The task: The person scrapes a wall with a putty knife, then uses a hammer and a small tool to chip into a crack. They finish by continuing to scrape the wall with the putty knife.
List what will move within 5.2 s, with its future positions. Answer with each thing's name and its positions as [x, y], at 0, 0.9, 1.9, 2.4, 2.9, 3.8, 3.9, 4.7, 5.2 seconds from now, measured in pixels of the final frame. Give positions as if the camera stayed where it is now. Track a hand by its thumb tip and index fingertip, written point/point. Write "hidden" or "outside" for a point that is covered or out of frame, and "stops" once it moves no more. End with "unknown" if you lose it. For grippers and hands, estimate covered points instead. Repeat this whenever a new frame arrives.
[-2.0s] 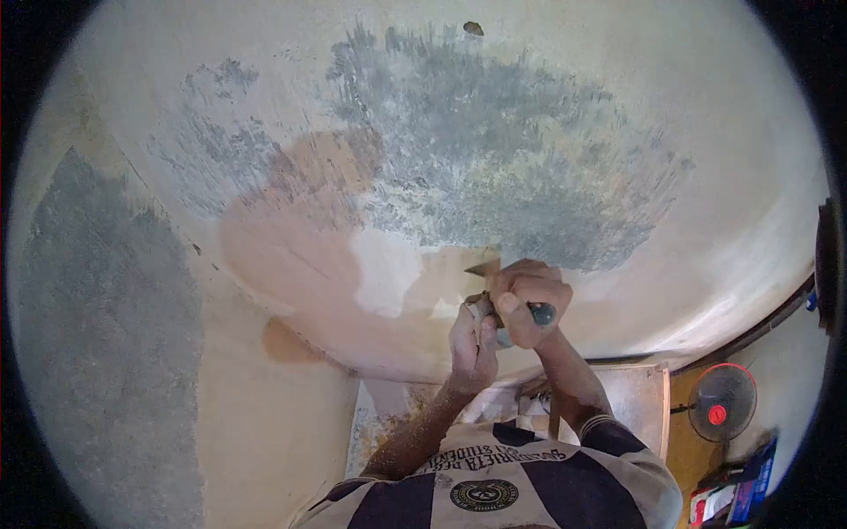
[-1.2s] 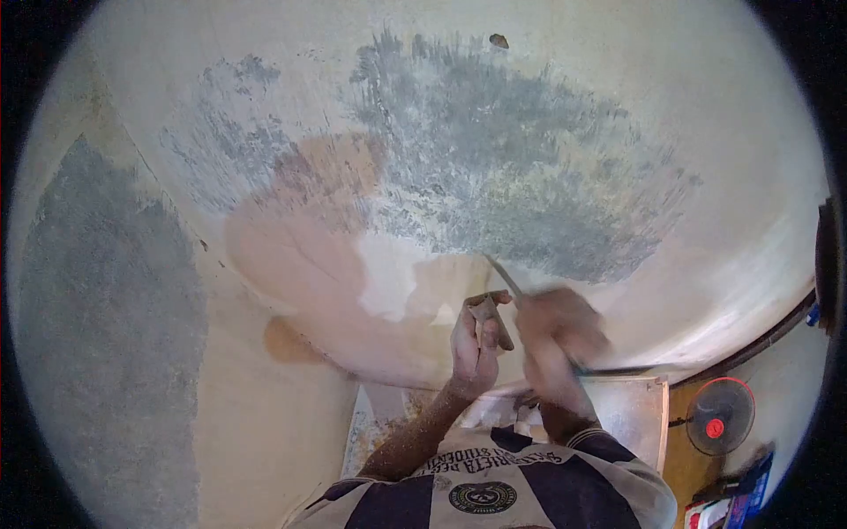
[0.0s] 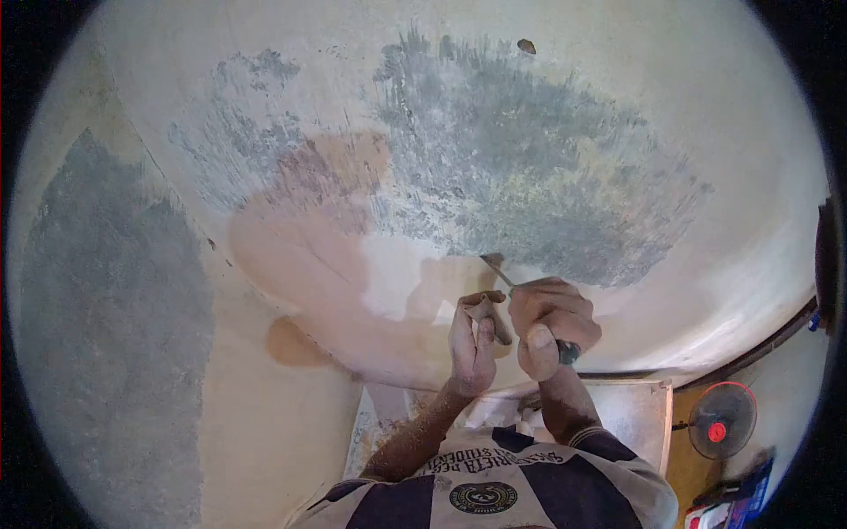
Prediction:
putty knife with blue-green handle: [521, 296] [557, 300] [556, 318] [551, 323] [525, 303] [497, 305] [497, 311] [423, 276] [405, 280]
folded piece of sandpaper: [484, 312] [515, 313] [508, 307] [509, 311] [494, 313] [471, 306] [465, 306] [421, 290] [413, 295]
left hand: [487, 319]/[486, 298] [520, 318]/[520, 296] [506, 309]/[512, 300] [509, 315]/[513, 305] [506, 324]/[505, 312] [483, 316]/[472, 296] [475, 315]/[465, 298] [427, 302]/[425, 289] [421, 309]/[421, 293]
right hand: [515, 313]/[528, 329] [560, 340]/[568, 334] [531, 356]/[560, 349] [536, 336]/[545, 345] [525, 336]/[530, 320] [498, 324]/[508, 333] [525, 379]/[530, 367] [421, 301]/[451, 313] [418, 307]/[437, 319]

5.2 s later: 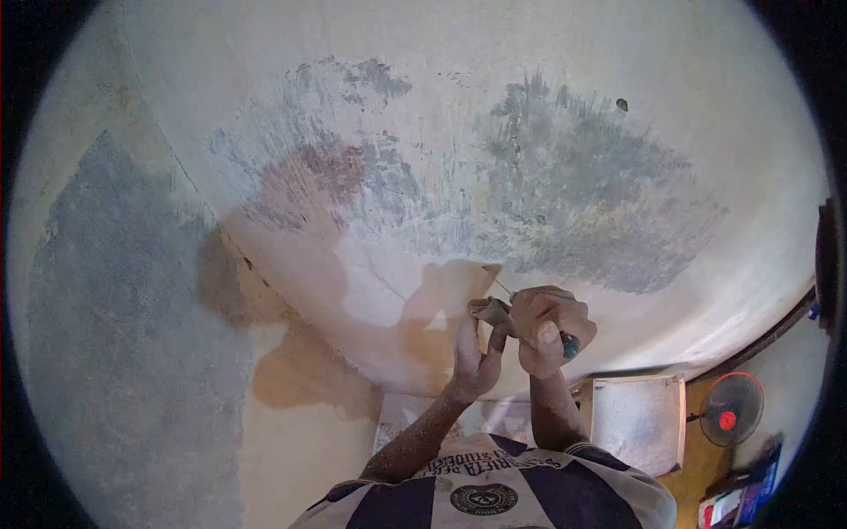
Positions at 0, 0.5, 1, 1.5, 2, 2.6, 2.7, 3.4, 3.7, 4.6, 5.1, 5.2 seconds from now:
putty knife with blue-green handle: [521, 303] [514, 315] [516, 333] [603, 332] [659, 309] [658, 323] [659, 323] [655, 315] [651, 317] [641, 311] [637, 312] [629, 312]
folded piece of sandpaper: [492, 312] [491, 330] [501, 356] [572, 362] [617, 348] [618, 362] [618, 360] [610, 351] [607, 351] [605, 351] [602, 345] [598, 347]
left hand: [502, 325]/[499, 310] [493, 337]/[496, 328] [504, 362]/[508, 356] [572, 372]/[579, 350] [621, 352]/[615, 323] [618, 371]/[620, 351] [620, 367]/[620, 342] [618, 359]/[603, 314] [615, 362]/[608, 322] [611, 358]/[603, 317] [610, 354]/[603, 322] [604, 353]/[599, 324]
right hand: [548, 327]/[541, 334] [542, 328]/[533, 345] [529, 359]/[526, 363] [620, 352]/[610, 361] [684, 321]/[669, 334] [685, 342]/[665, 350] [690, 347]/[667, 352] [683, 337]/[661, 343] [664, 327]/[653, 334] [649, 321]/[640, 330] [645, 310]/[640, 329] [638, 312]/[632, 327]

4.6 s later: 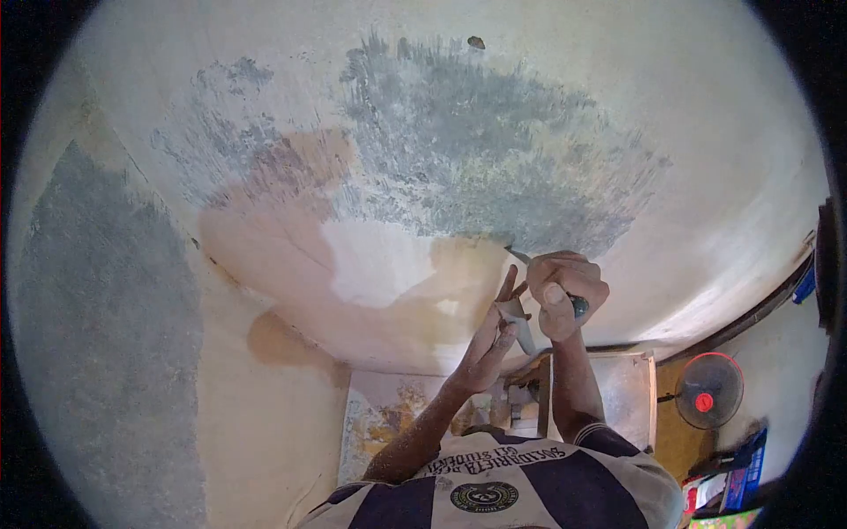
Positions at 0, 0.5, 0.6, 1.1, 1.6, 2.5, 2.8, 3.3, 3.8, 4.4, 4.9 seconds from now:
putty knife with blue-green handle: [540, 271] [536, 273] [527, 273] [541, 277] [551, 290] [540, 277] [526, 281] [548, 287] [533, 272] [546, 264] [520, 276]
folded piece of sandpaper: [515, 319] [514, 312] [512, 315] [514, 317] [511, 317] [508, 308] [499, 306] [505, 306] [503, 308] [500, 305] [490, 305]
left hand: [518, 326]/[516, 282] [519, 322]/[519, 288] [515, 321]/[516, 291] [517, 325]/[520, 292] [512, 324]/[516, 293] [511, 311]/[511, 280] [500, 309]/[499, 278] [507, 308]/[513, 280] [505, 312]/[511, 289] [501, 310]/[507, 279] [491, 308]/[493, 275]
right hand: [544, 282]/[545, 294] [540, 270]/[545, 293] [532, 272]/[537, 291] [547, 297]/[551, 307] [572, 327]/[565, 327] [559, 307]/[558, 315] [521, 303]/[530, 310] [576, 325]/[569, 327] [547, 281]/[550, 295] [549, 303]/[561, 309] [539, 294]/[543, 311]

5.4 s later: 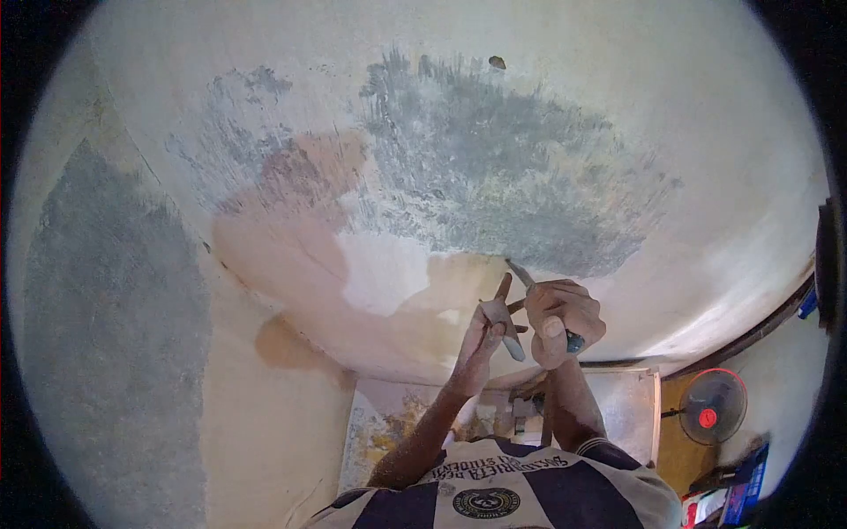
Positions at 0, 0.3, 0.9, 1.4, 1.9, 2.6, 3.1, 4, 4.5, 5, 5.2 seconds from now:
putty knife with blue-green handle: [536, 291] [541, 292] [530, 294] [563, 316] [597, 299] [674, 278] [669, 287] [646, 309] [650, 313] [648, 305] [647, 304]
folded piece of sandpaper: [500, 321] [502, 324] [499, 328] [501, 327] [514, 320] [574, 299] [614, 306] [615, 322] [644, 312] [683, 287] [683, 283]
left hand: [503, 324]/[507, 291] [501, 326]/[509, 296] [500, 329]/[499, 298] [502, 327]/[511, 299] [514, 318]/[524, 294] [577, 299]/[582, 275] [619, 320]/[620, 295] [617, 334]/[626, 310] [644, 322]/[648, 300] [676, 301]/[676, 288] [673, 298]/[673, 286]
right hand: [546, 315]/[547, 324] [553, 311]/[552, 320] [530, 313]/[537, 325] [581, 326]/[573, 343] [633, 324]/[613, 334] [731, 308]/[702, 309] [715, 330]/[686, 302] [649, 347]/[654, 318] [638, 345]/[656, 310] [638, 332]/[646, 314] [636, 330]/[642, 316]

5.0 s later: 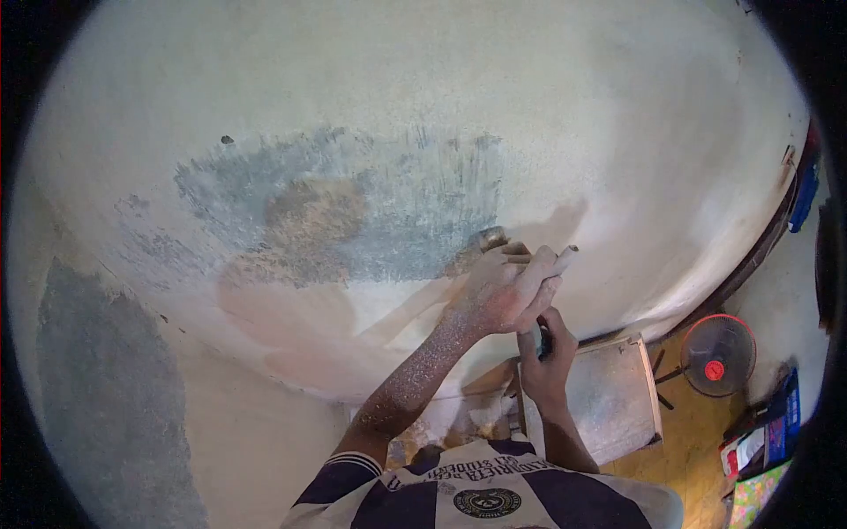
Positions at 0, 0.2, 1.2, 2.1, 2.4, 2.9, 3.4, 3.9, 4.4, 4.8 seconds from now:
putty knife with blue-green handle: [520, 292] [521, 291] [515, 279] [516, 289] [518, 259] [517, 289] [517, 278] [518, 286] [520, 259] [520, 281]
folded piece of sandpaper: [560, 259] [562, 253] [557, 248] [557, 261] [565, 227] [560, 258] [563, 249] [568, 253] [573, 229] [568, 248]
left hand: [553, 279]/[550, 263] [551, 276]/[546, 261] [548, 269]/[545, 254] [547, 279]/[542, 269] [560, 247]/[550, 237] [553, 277]/[546, 264] [555, 266]/[554, 248] [554, 275]/[553, 259] [556, 248]/[553, 235] [555, 269]/[553, 257]
right hand: [522, 324]/[529, 301] [521, 322]/[526, 304] [516, 312]/[520, 297] [515, 322]/[519, 309] [521, 294]/[524, 280] [517, 324]/[519, 312] [515, 308]/[518, 299] [521, 320]/[521, 311] [521, 296]/[522, 287] [519, 315]/[520, 305]

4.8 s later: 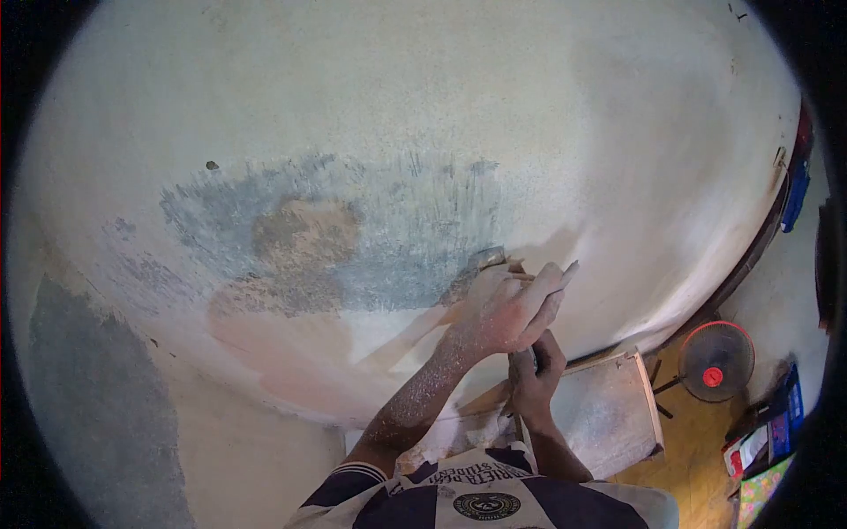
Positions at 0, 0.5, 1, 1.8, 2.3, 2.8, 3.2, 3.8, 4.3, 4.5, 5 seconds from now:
putty knife with blue-green handle: [517, 308] [519, 273] [519, 309] [513, 315] [522, 271] [514, 301] [516, 284] [522, 269] [516, 302] [521, 270] [518, 297]
folded piece of sandpaper: [566, 274] [583, 233] [568, 274] [563, 281] [585, 228] [567, 269] [576, 246] [588, 224] [570, 266] [589, 222] [580, 254]
left hand: [554, 296]/[551, 283] [570, 258]/[561, 245] [554, 299]/[551, 284] [553, 302]/[547, 290] [563, 259]/[568, 229] [555, 290]/[553, 274] [561, 271]/[557, 259] [563, 251]/[560, 234] [558, 291]/[560, 270] [569, 253]/[573, 228] [562, 282]/[558, 265]
right hand: [517, 342]/[517, 331] [525, 311]/[524, 301] [520, 345]/[520, 332] [512, 346]/[512, 336] [519, 311]/[521, 298] [514, 336]/[515, 329] [515, 323]/[516, 312] [521, 312]/[520, 302] [516, 339]/[516, 329] [522, 311]/[519, 301] [526, 332]/[519, 325]

